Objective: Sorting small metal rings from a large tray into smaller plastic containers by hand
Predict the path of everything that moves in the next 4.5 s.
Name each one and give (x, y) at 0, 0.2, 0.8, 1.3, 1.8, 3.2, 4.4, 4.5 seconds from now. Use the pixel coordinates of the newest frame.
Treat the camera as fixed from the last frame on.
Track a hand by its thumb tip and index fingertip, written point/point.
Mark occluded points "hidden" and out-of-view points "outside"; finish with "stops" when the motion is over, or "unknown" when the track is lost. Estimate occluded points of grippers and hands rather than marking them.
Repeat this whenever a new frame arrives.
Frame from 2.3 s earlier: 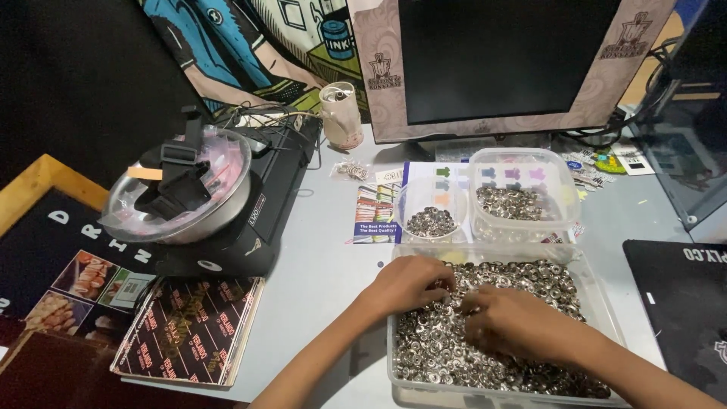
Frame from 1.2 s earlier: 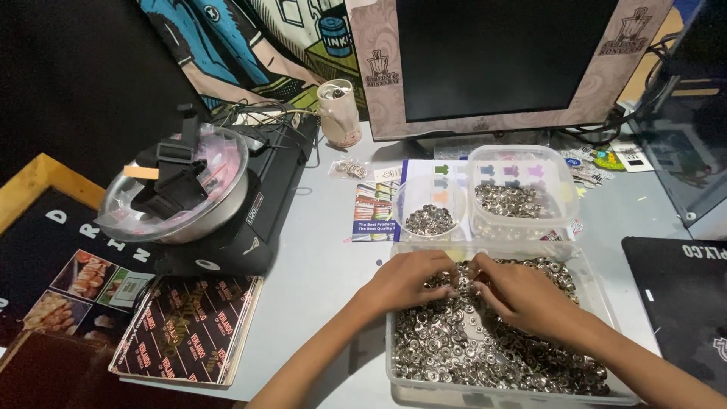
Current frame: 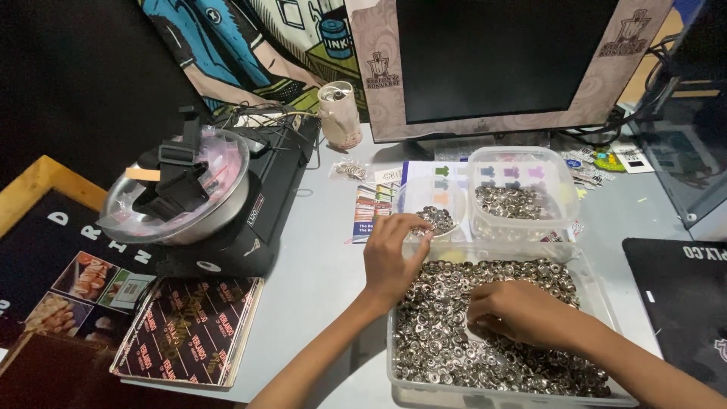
left hand: (430, 235)/(429, 227) (431, 235)/(430, 220) (453, 264)/(454, 262) (456, 293)/(462, 285) (457, 299)/(462, 292) (462, 301)/(463, 289) (473, 306)/(481, 272) (471, 305)/(479, 271)
right hand: (477, 325)/(483, 334) (478, 327)/(483, 335) (490, 324)/(486, 329) (478, 324)/(478, 322) (478, 303)/(474, 295) (519, 295)/(510, 282) (487, 299)/(471, 288) (485, 301)/(476, 293)

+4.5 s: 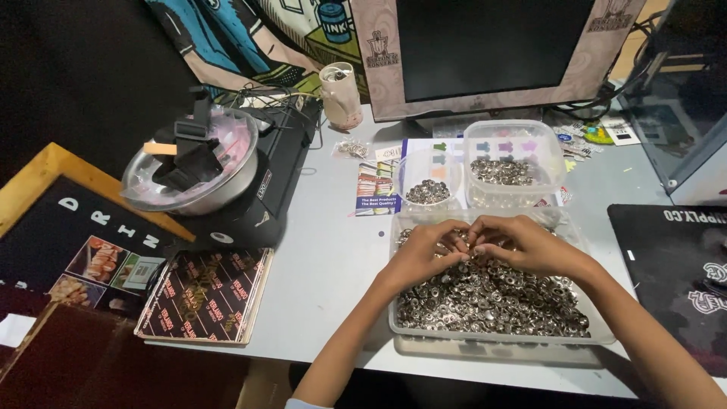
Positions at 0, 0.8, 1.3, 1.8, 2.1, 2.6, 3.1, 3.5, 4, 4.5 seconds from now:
small metal ring: (470, 250) (468, 244) (466, 230) (468, 229) (467, 237) (488, 210) (507, 189) hidden hidden hidden
small metal ring: hidden hidden hidden hidden hidden hidden (469, 276) (468, 243) (465, 233) (449, 225)
left hand: (464, 260)/(471, 230) (470, 250)/(475, 224) (455, 229)/(451, 224) (460, 235)/(459, 228) (464, 241)/(460, 228) (464, 285)/(466, 270) (463, 281)/(470, 274) (465, 250)/(469, 241) (460, 240)/(463, 222) (448, 228)/(450, 219)
right hand: (476, 252)/(468, 247) (470, 249)/(464, 242) (474, 241)/(465, 229) (475, 239)/(466, 222) (477, 245)/(467, 234) (492, 213)/(489, 204) (515, 190)/(509, 184) (509, 198)/(508, 170) (479, 241)/(468, 233) (475, 250)/(466, 236)

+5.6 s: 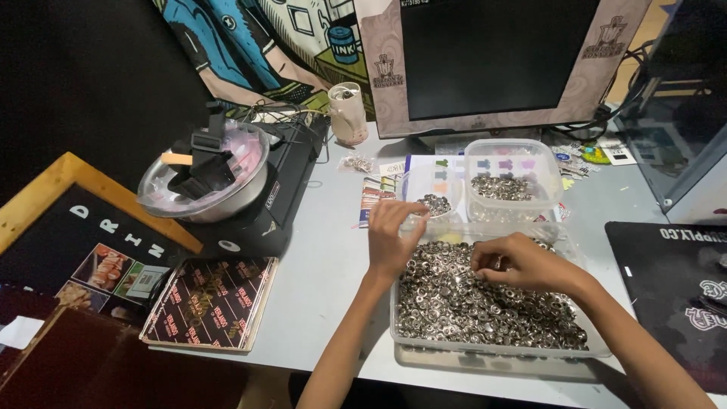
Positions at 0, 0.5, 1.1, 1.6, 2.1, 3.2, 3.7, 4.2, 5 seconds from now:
small metal ring: (475, 273) (470, 259) (471, 261) (468, 255) (424, 217) hidden hidden hidden hidden
left hand: (426, 216)/(428, 209) (465, 268)/(465, 254) (463, 266)/(468, 259) (459, 262)/(464, 256) (424, 221)/(427, 212) (443, 233)/(444, 229) (460, 262)/(464, 255) (463, 266)/(466, 256) (453, 278)/(460, 268)
right hand: (477, 278)/(469, 269) (478, 262)/(470, 256) (476, 265)/(466, 260) (477, 266)/(466, 254) (474, 263)/(465, 252) (491, 301)/(487, 292) (476, 265)/(466, 258) (476, 263)/(468, 258) (484, 297)/(476, 293)

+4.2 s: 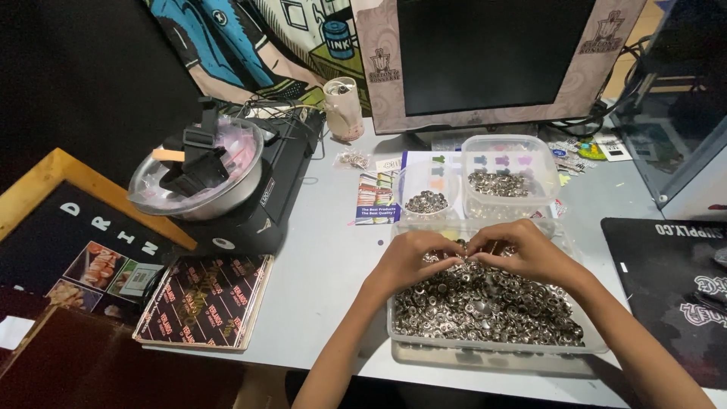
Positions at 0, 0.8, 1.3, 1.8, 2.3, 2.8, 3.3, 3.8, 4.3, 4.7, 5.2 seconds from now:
small metal ring: hidden hidden hidden hidden hidden hidden (474, 275) (466, 266) (465, 264) (422, 211) hidden
left hand: (460, 263)/(464, 253) (451, 274)/(457, 265) (453, 280)/(456, 267) (453, 279)/(458, 266) (452, 279)/(458, 266) (452, 278)/(458, 265) (453, 275)/(458, 265) (460, 272)/(465, 261) (460, 268)/(463, 260) (422, 216)/(423, 210) (419, 210)/(414, 203)
right hand: (474, 259)/(466, 255) (481, 294)/(474, 289) (481, 307)/(485, 300) (493, 331)/(494, 321) (484, 298)/(485, 299) (487, 307)/(484, 298) (478, 280)/(469, 275) (472, 270)/(468, 265) (470, 265)/(468, 266) (468, 266)/(462, 262) (473, 285)/(464, 278)

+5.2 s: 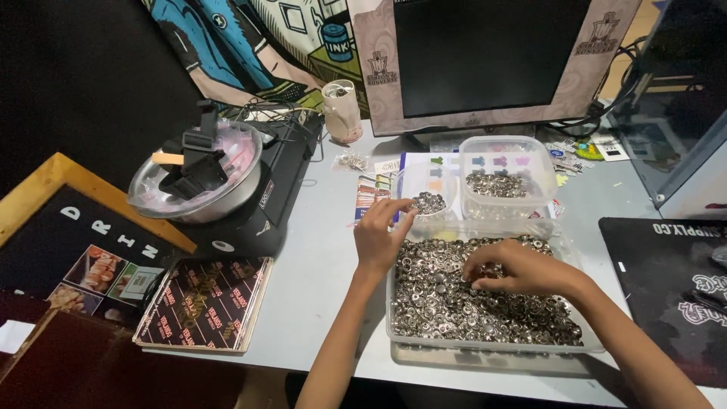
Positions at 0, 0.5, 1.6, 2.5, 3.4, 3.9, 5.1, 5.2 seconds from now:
left hand: (416, 212)/(412, 205) (451, 268)/(453, 256) (448, 271)/(453, 259) (447, 273)/(453, 262) (440, 235)/(441, 231) (408, 206)/(406, 196) (431, 226)/(431, 223) (431, 225)/(430, 223)
right hand: (471, 286)/(462, 279) (490, 284)/(489, 280) (489, 262)/(480, 248) (474, 274)/(464, 265) (468, 261)/(461, 256) (470, 295)/(461, 286) (510, 277)/(506, 284) (484, 275)/(481, 277)

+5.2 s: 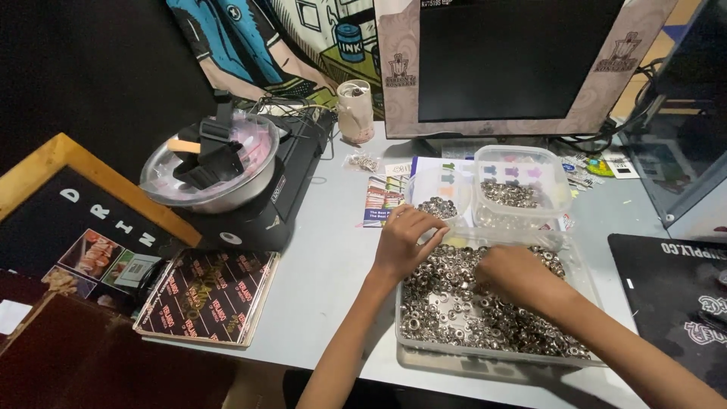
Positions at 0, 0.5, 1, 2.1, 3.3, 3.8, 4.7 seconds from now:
small metal ring: hidden hidden (462, 243) (509, 202) hidden hidden hidden
left hand: (446, 230)/(445, 228) (448, 231)/(449, 230) (461, 249)/(463, 237) (455, 253)/(459, 247) (454, 258)/(458, 249) (439, 261)/(445, 256) (436, 261)/(444, 256)
right hand: (493, 284)/(490, 285) (467, 276)/(452, 274) (472, 243)/(464, 240) (512, 214)/(509, 198) (484, 270)/(474, 265) (498, 279)/(478, 273) (489, 257)/(466, 258)

